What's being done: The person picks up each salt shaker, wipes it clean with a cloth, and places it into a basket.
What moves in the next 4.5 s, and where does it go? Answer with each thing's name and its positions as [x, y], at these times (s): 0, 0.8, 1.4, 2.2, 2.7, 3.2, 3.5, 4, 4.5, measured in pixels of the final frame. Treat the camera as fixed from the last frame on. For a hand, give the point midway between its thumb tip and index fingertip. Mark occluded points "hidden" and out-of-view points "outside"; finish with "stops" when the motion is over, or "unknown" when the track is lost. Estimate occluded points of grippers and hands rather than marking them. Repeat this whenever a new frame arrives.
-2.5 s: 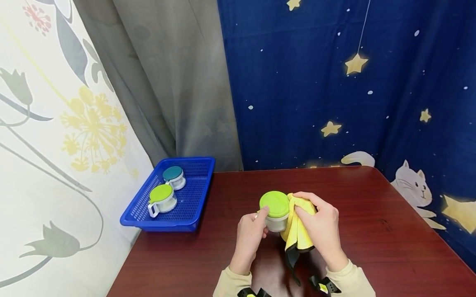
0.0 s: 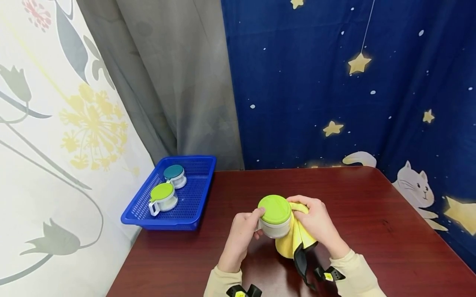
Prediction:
salt shaker with green lid: [274, 216] [277, 219] [282, 225] [278, 227] [278, 228] [282, 237] [285, 238] [279, 230] [273, 212]
yellow and black cloth: [297, 236] [301, 236] [309, 226] [301, 247] [304, 245] [310, 233] [313, 232] [303, 250] [298, 230]
left hand: [255, 221] [257, 221] [262, 223] [259, 223] [260, 223] [267, 228] [269, 229] [262, 222] [256, 212]
right hand: [286, 207] [288, 208] [293, 201] [284, 217] [285, 216] [289, 208] [288, 209] [283, 217] [290, 202]

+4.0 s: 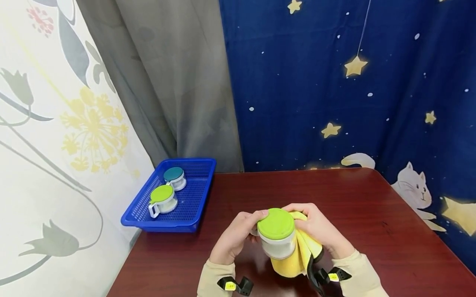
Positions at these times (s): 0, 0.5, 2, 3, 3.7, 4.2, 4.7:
salt shaker with green lid: [277, 232] [271, 214] stops
yellow and black cloth: [300, 251] [295, 231] [297, 214] [292, 230] [286, 235] [284, 235] [289, 226]
left hand: [260, 224] [253, 214] [259, 222] [260, 225] stops
right hand: [281, 219] [287, 204] [269, 214] [280, 202] [269, 212] [265, 216] [275, 200]

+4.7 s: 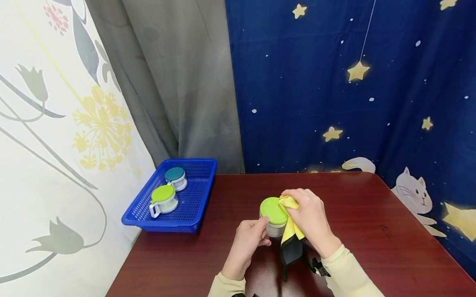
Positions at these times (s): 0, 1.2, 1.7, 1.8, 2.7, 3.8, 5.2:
salt shaker with green lid: [274, 216] [273, 220] [274, 218] [274, 219] [275, 227] [278, 223] [274, 229]
yellow and black cloth: [291, 229] [289, 232] [290, 231] [291, 228] [287, 227] [296, 230] [275, 216]
right hand: [277, 201] [266, 215] [273, 203] [277, 199] [264, 213] [277, 199] [259, 210]

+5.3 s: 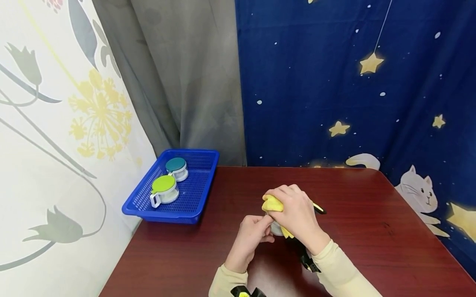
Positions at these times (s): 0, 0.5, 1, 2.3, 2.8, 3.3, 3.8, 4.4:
salt shaker with green lid: [277, 224] [280, 215] [278, 207] [216, 164] [202, 160] [196, 166] [194, 176] [193, 178]
yellow and black cloth: [278, 210] [300, 216] [304, 212] [350, 208] [359, 212] [374, 221] [375, 233] [371, 238]
left hand: [267, 227] [264, 225] [262, 216] [205, 170] [190, 163] [187, 168] [184, 177] [183, 182]
right hand: [263, 203] [285, 190] [294, 185] [340, 183] [350, 185] [364, 195] [367, 207] [360, 217]

